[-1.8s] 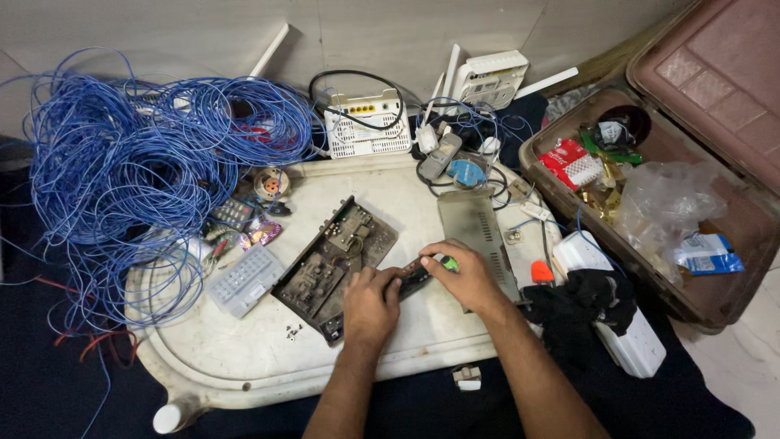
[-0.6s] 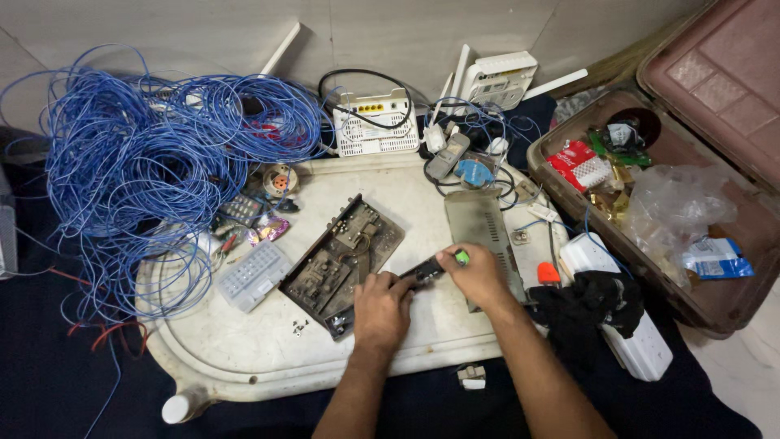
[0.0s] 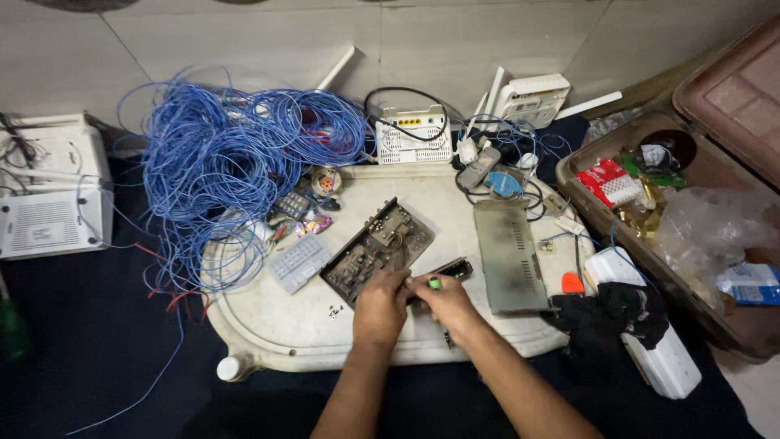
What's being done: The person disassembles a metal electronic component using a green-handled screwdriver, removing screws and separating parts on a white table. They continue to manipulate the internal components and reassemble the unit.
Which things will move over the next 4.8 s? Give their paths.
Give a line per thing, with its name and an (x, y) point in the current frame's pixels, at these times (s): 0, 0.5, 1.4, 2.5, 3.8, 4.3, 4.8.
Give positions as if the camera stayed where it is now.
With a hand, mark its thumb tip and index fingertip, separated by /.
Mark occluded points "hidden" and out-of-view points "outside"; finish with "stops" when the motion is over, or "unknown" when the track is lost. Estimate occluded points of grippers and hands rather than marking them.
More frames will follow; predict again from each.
green-handled screwdriver: (433, 284) (451, 288) (458, 276) (466, 269) (452, 277) (451, 278) (460, 272)
black front panel strip: (420, 288) (395, 305) (408, 299) (424, 292) stops
narrow brown circuit board with ribbon cable: (446, 272) (409, 291) (422, 285) (432, 273) (431, 258) (436, 261) (441, 258)
left hand: (408, 286)/(407, 272) (318, 319)/(314, 318) (325, 325)/(323, 318) (407, 296)/(405, 278) (409, 288)/(402, 267) (409, 290)/(408, 272) (418, 292)/(405, 268)
right hand: (411, 282)/(408, 289) (433, 264)/(423, 273) (447, 274)/(448, 253) (445, 267)/(448, 249) (431, 272)/(430, 276) (427, 269)/(433, 276) (435, 263)/(438, 269)

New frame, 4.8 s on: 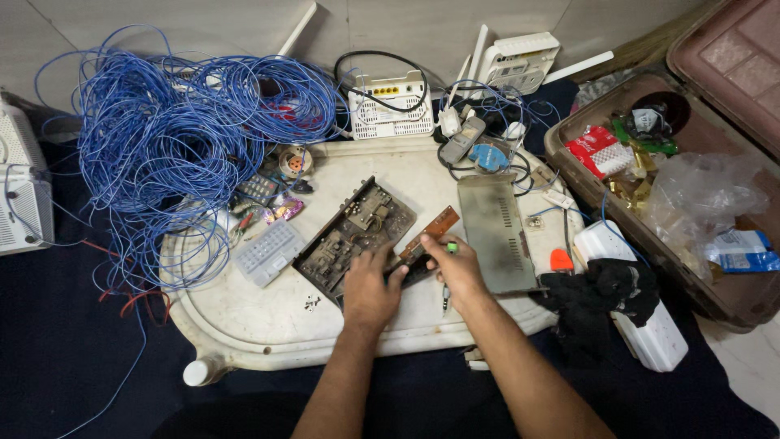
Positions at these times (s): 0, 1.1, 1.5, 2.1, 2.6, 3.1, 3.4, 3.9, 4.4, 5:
green-handled screwdriver: (451, 249) (468, 216) (403, 206) (405, 238) (408, 246) (409, 243) (409, 241) (412, 242) (408, 247) (405, 243)
open metal chassis with main board: (355, 239) (357, 240) (345, 237) (353, 256) stops
black front panel strip: (407, 277) (373, 283) stops
narrow brown circuit board with ribbon cable: (429, 235) (433, 209) (412, 218) (368, 238) stops
left hand: (406, 271)/(392, 246) (379, 254)/(377, 244) (367, 237)/(348, 210) (382, 267)/(376, 232) (379, 265)/(384, 237) (375, 262)/(386, 241) (375, 261)/(385, 241) (373, 268)/(385, 241) (373, 263)/(385, 240) (380, 266)/(382, 242)
right hand: (424, 240)/(428, 245) (449, 206)/(454, 204) (403, 210)/(401, 194) (398, 244)/(393, 233) (410, 253)/(394, 234) (401, 243)/(394, 234) (393, 246)/(395, 237) (397, 245)/(395, 232) (397, 260)/(403, 234) (401, 252)/(397, 235)

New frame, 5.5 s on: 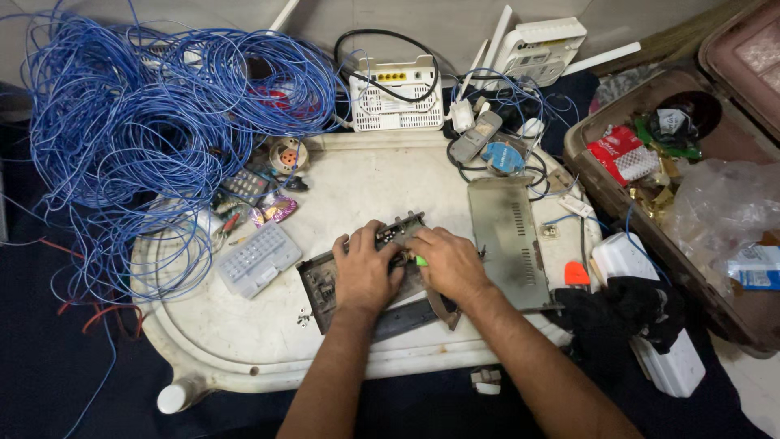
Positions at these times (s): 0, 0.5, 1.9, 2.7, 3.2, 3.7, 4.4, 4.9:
green-handled screwdriver: (419, 260) (422, 259) (428, 256) (424, 259) (436, 252) (442, 256) (443, 258) (434, 262)
left hand: (399, 273)/(398, 246) (399, 273)/(399, 253) (388, 269)/(395, 256) (391, 275)/(395, 251) (398, 264)/(403, 246) (394, 275)/(390, 230) (410, 273)/(399, 253) (404, 280)/(400, 250)
right hand: (421, 263)/(406, 243) (423, 259)/(411, 248) (415, 268)/(417, 260) (416, 268)/(413, 250) (422, 255)/(420, 233) (426, 255)/(430, 241) (425, 265)/(430, 249) (427, 272)/(421, 237)

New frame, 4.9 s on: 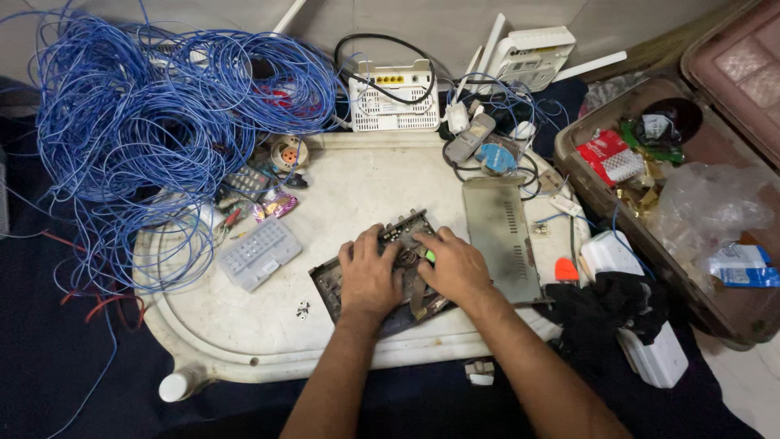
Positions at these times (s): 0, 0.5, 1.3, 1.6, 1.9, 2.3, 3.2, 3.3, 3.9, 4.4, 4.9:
green-handled screwdriver: (429, 256) (427, 254) (462, 224) (459, 229) (464, 228) (464, 228) (460, 227) (454, 226) (462, 227) stops
right hand: (423, 266)/(417, 232) (422, 265)/(416, 234) (446, 216)/(448, 221) (442, 226)/(440, 228) (448, 225)/(444, 227) (449, 225)/(445, 228) (444, 224)/(440, 230) (441, 224)/(436, 229) (449, 223)/(446, 227) stops

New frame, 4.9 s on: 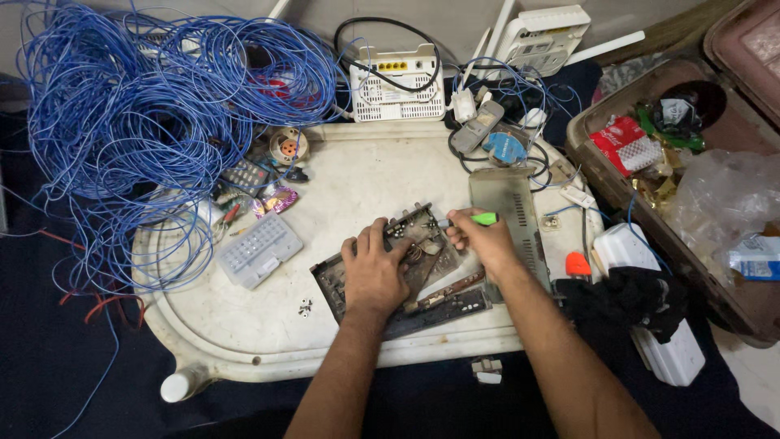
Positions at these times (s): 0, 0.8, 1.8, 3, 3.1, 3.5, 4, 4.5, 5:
green-handled screwdriver: (470, 221) (463, 208) (447, 217) (420, 230) (425, 227) (440, 236) (453, 241) (457, 228) (409, 247)
open metal chassis with main board: (388, 263) (389, 260) (387, 261) (390, 264) (389, 263) (400, 258) (402, 254) (404, 257) (408, 261)
left hand: (403, 271)/(409, 241) (372, 257)/(377, 222) (387, 252)/(388, 245) (336, 243)/(346, 218) (327, 244)/(338, 213) (332, 257)/(339, 226) (375, 289)/(365, 232) (349, 269)/(331, 224) (341, 285)/(332, 266)
right hand: (453, 215)/(451, 220) (445, 217)/(451, 204) (429, 223)/(437, 215) (403, 238)/(408, 229) (410, 234)/(415, 224) (423, 242)/(430, 234) (436, 247)/(442, 242) (451, 225)/(441, 225) (413, 253)/(401, 239)

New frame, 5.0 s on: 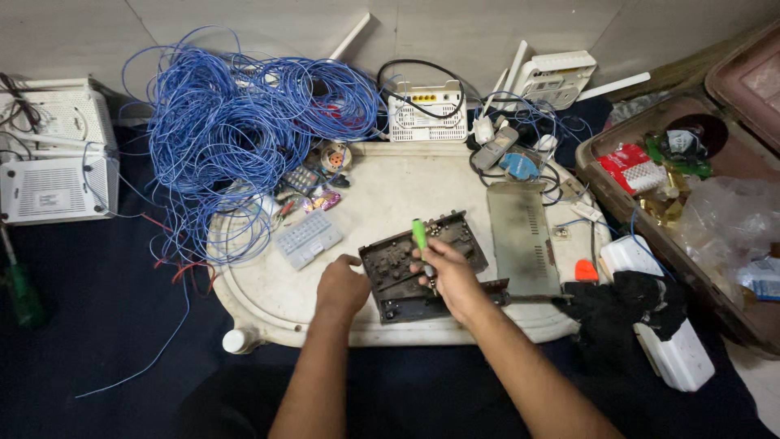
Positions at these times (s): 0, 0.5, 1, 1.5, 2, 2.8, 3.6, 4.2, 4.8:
green-handled screwdriver: (423, 246) (422, 256) (413, 261) (415, 260) (420, 255) (423, 249) (406, 240) (408, 238) (447, 266)
left hand: (363, 276)/(357, 261) (379, 278)/(362, 253) (380, 296)/(360, 259) (376, 293)/(360, 255) (384, 291)/(362, 255) (374, 289)/(364, 254) (388, 295)/(364, 254) (387, 293)/(364, 250) (391, 286)/(392, 254)
right hand: (426, 250)/(416, 240) (418, 263)/(427, 258) (406, 272)/(417, 268) (412, 271)/(418, 264) (420, 271)/(412, 268) (418, 255)/(427, 257) (406, 249)/(408, 241) (403, 247)/(408, 247) (445, 276)/(446, 260)

